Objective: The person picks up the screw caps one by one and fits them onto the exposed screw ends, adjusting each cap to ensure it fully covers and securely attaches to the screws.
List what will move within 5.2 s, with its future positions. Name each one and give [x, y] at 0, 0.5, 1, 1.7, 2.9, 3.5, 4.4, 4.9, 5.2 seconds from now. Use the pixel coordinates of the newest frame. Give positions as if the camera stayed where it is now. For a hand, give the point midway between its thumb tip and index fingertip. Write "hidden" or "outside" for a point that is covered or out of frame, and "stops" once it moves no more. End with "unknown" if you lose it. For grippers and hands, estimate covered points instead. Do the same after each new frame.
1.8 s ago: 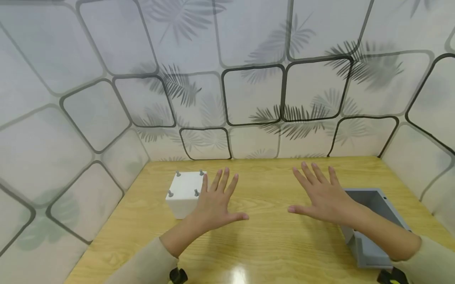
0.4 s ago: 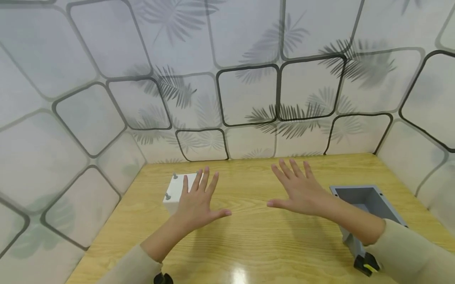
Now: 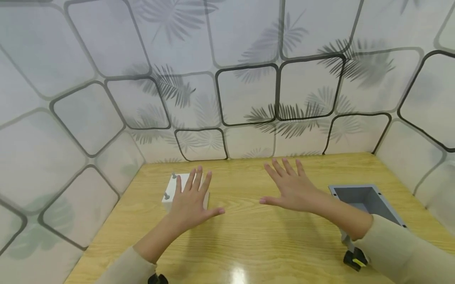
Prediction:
left hand: [217, 190] [208, 190] [200, 188] [193, 185] [172, 175] [168, 176] [160, 179] stops

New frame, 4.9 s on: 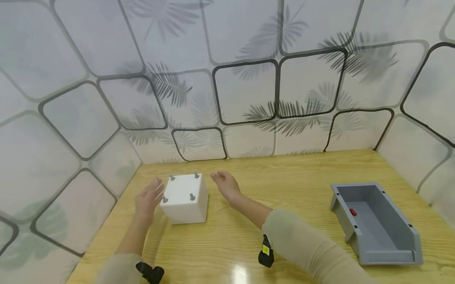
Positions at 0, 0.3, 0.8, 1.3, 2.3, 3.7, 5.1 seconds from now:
white box with four screws: [185, 198] [185, 198] [184, 198] [183, 198] [186, 199] [194, 201] [203, 201]
left hand: [158, 180] [161, 182] [165, 188] [166, 187] [169, 189] [178, 190] [187, 189]
right hand: [214, 172] [212, 174] [206, 180] [198, 181] [200, 183] [209, 184] [218, 184]

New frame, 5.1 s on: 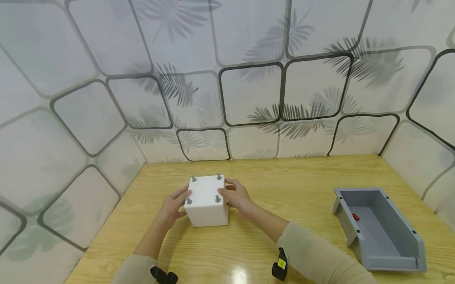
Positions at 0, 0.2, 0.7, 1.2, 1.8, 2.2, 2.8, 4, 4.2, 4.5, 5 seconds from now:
white box with four screws: [206, 200] [207, 201] [210, 201] [214, 201] [219, 203] [221, 204] [226, 205] [239, 208] [241, 209] [243, 209] [247, 210]
left hand: [191, 188] [191, 188] [194, 189] [198, 190] [203, 191] [205, 192] [210, 193] [221, 195] [223, 196] [225, 196] [228, 196]
right hand: [222, 184] [222, 184] [225, 185] [229, 185] [234, 187] [236, 187] [241, 188] [254, 191] [256, 191] [258, 192] [262, 193]

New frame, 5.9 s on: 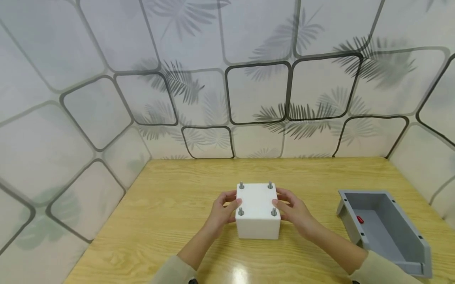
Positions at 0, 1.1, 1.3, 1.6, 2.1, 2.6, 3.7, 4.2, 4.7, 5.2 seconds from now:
white box with four screws: [257, 211] [271, 214] [272, 215] stops
left hand: [239, 195] [251, 197] [252, 198] [254, 200] [255, 200] [256, 209] [263, 222] stops
right hand: [274, 194] [287, 198] [289, 198] [290, 200] [291, 199] [291, 200] [291, 202] [292, 204] [299, 199] [316, 191]

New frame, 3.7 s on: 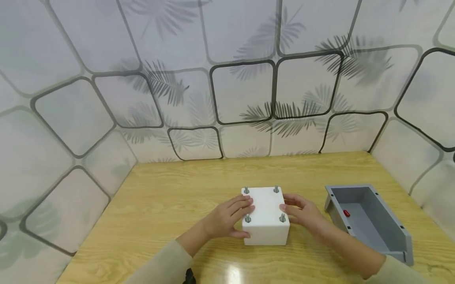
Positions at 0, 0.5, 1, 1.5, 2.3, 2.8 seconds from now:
right hand: [280, 200] [281, 202] [288, 197] [304, 188] [325, 185] [342, 192]

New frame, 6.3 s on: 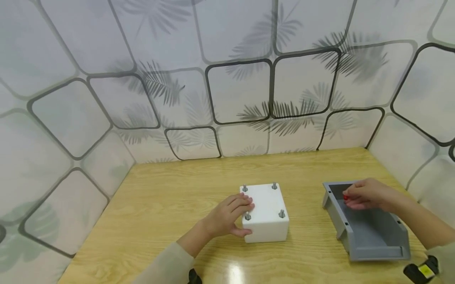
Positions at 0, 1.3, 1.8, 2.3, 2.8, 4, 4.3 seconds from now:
small red screw cap: [346, 197] [332, 194] [324, 189] [310, 186] [300, 188] [278, 187] [274, 186]
right hand: [343, 196] [333, 192] [324, 185] [310, 184] [300, 185] [278, 184] [273, 183]

